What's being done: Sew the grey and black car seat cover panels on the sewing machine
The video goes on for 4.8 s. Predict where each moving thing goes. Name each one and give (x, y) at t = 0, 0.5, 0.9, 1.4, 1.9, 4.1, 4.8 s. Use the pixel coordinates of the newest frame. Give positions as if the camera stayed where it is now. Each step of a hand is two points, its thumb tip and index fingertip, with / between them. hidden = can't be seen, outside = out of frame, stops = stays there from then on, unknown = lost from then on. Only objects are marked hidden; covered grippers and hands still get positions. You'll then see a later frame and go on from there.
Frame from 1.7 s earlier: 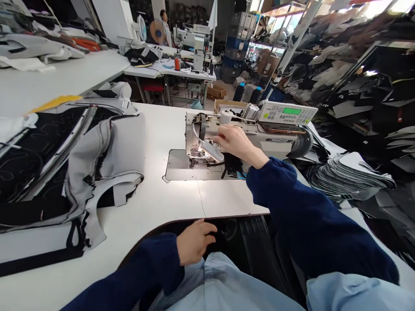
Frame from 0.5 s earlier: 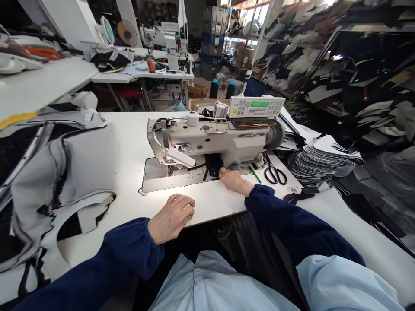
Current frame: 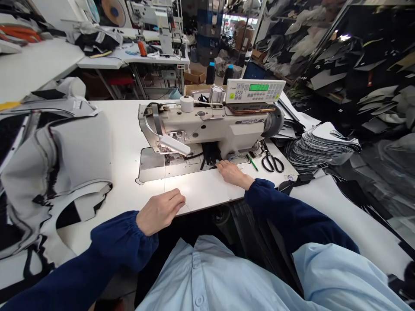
blue thread snips with black blades: hidden (214, 168) (203, 192) (226, 194) (205, 194) (190, 179) (191, 180)
thin dark sewing thread: (184, 204) (182, 201) (186, 197) (193, 192) (191, 197) hidden hidden
left hand: (181, 200)/(182, 206) (177, 197)/(178, 202) (180, 194)/(182, 199) (175, 185)/(176, 188) (184, 187)/(185, 192) (145, 175)/(148, 183) (155, 162)/(161, 169)
right hand: (226, 170)/(218, 166) (223, 170)/(217, 171) (194, 190)/(189, 191) (218, 200)/(220, 204) (199, 199)/(203, 195) (189, 182)/(190, 180) (189, 182)/(189, 180)

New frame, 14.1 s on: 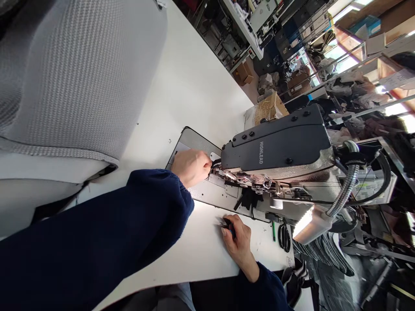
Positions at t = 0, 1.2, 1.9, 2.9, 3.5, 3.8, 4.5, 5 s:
blue thread snips with black blades: (229, 226) (229, 226) (229, 226) (229, 226) (229, 226) (229, 226) (232, 218) (233, 220)
right hand: (225, 226)/(222, 220) (225, 227)/(223, 220) (225, 227)/(223, 220) (225, 226)/(222, 220) (225, 226)/(222, 220) (225, 226)/(223, 220) (232, 211)/(229, 201) (215, 191)/(210, 189)

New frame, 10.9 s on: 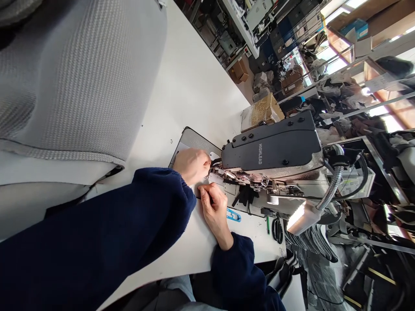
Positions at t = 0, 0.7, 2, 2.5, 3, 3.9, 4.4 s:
blue thread snips with black blades: (231, 215) (231, 215) (231, 215) (231, 215) (231, 215) (227, 203) (225, 215)
thin dark sewing thread: hidden hidden hidden (209, 178) (216, 188) (214, 192) (218, 206)
left hand: (202, 164)/(201, 172) (202, 164)/(201, 172) (202, 165)/(201, 173) (205, 164)/(204, 174) (217, 187)/(214, 191) (215, 202)/(209, 205) (216, 208)/(213, 209)
right hand: (203, 189)/(198, 196) (203, 189)/(197, 196) (202, 189)/(197, 196) (210, 189)/(203, 194) (221, 193)/(214, 195) (234, 209)/(225, 205) (223, 217)/(212, 213)

